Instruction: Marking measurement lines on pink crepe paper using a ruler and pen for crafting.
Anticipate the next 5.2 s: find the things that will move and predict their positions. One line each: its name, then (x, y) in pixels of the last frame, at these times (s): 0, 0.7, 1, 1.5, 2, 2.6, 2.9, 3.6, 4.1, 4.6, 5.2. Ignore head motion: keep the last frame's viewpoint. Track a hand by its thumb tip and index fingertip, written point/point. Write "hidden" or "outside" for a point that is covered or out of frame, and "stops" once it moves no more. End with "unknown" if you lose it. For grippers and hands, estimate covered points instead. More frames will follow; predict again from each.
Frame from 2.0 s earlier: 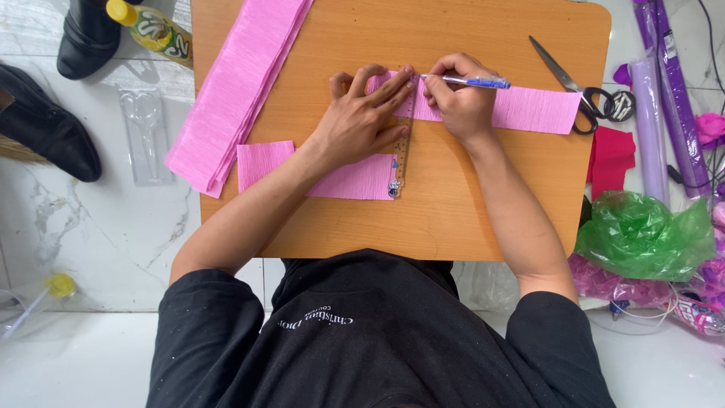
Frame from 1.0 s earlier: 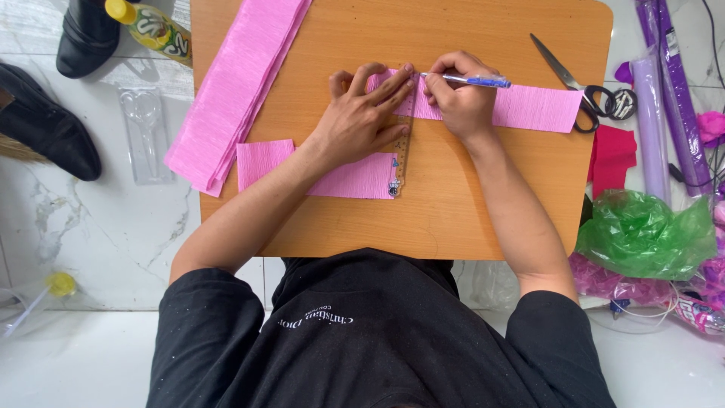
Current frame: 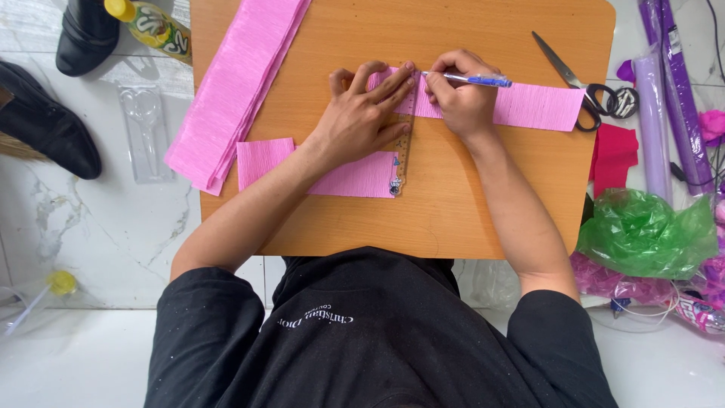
blue and white pen: (468, 78) (469, 79) (469, 80) (471, 84) (471, 93) (467, 80) (465, 78) (465, 78) (465, 78) (465, 79) (479, 79)
right hand: (432, 70)/(432, 75) (432, 72)/(432, 77) (432, 73)/(432, 77) (438, 72)/(436, 77) (441, 71)/(443, 74) (432, 72)/(434, 73) (430, 71)/(433, 70) (431, 72)/(434, 71) (430, 72)/(433, 71) (432, 72)/(435, 72) (449, 75)/(448, 73)

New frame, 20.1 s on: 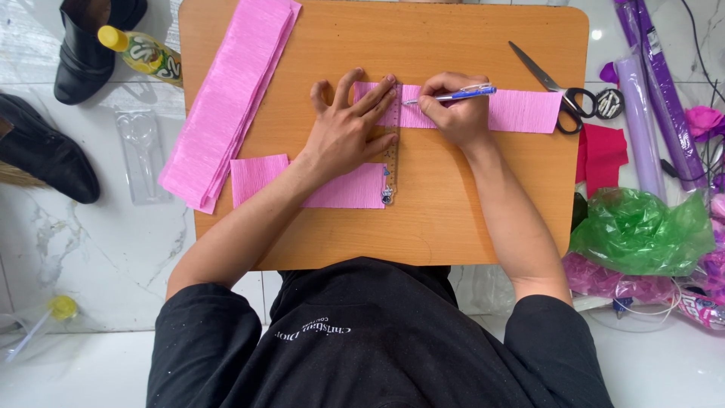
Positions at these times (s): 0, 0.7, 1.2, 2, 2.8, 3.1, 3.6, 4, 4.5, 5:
right hand: (421, 95)/(422, 97) (421, 96)/(420, 99) (421, 99)/(421, 101) (422, 101)/(423, 103) (421, 102)/(420, 103) (421, 103)/(420, 105) (421, 106)/(420, 107) (420, 107)/(421, 109) stops

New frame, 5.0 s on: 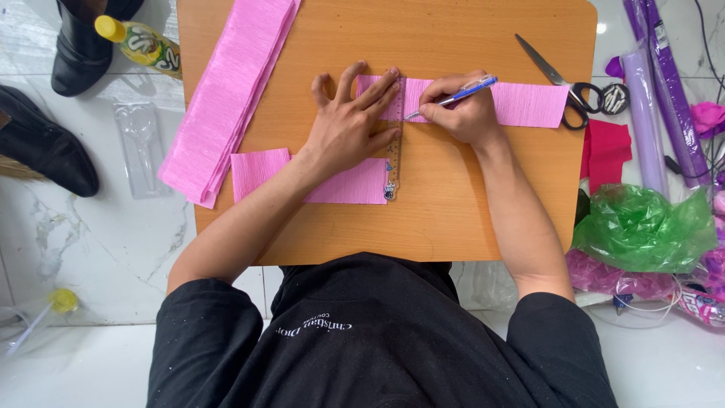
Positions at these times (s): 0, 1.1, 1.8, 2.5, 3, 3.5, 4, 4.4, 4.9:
blue and white pen: (453, 97) (498, 80) (403, 144) (438, 111) (436, 121) (437, 117) (438, 116) (438, 113) (433, 119)
clear plastic ruler: (393, 135) (382, 143) (389, 128) (410, 83) (406, 105) (403, 106) (404, 107) stops
left hand: (398, 132)/(395, 85) (375, 113)/(378, 87) (377, 221)/(369, 183) (390, 164)/(383, 139) (398, 173)/(382, 138) (399, 173)/(383, 134) (399, 172)/(384, 134) (399, 174)/(388, 131) (402, 177)/(394, 131)
right hand: (423, 106)/(423, 108) (471, 70)/(461, 59) (381, 145)/(395, 135) (430, 105)/(431, 100) (423, 115)/(423, 111) (419, 116)/(422, 110) (419, 115)/(424, 110) (420, 117)/(426, 108) (414, 121)/(415, 110)

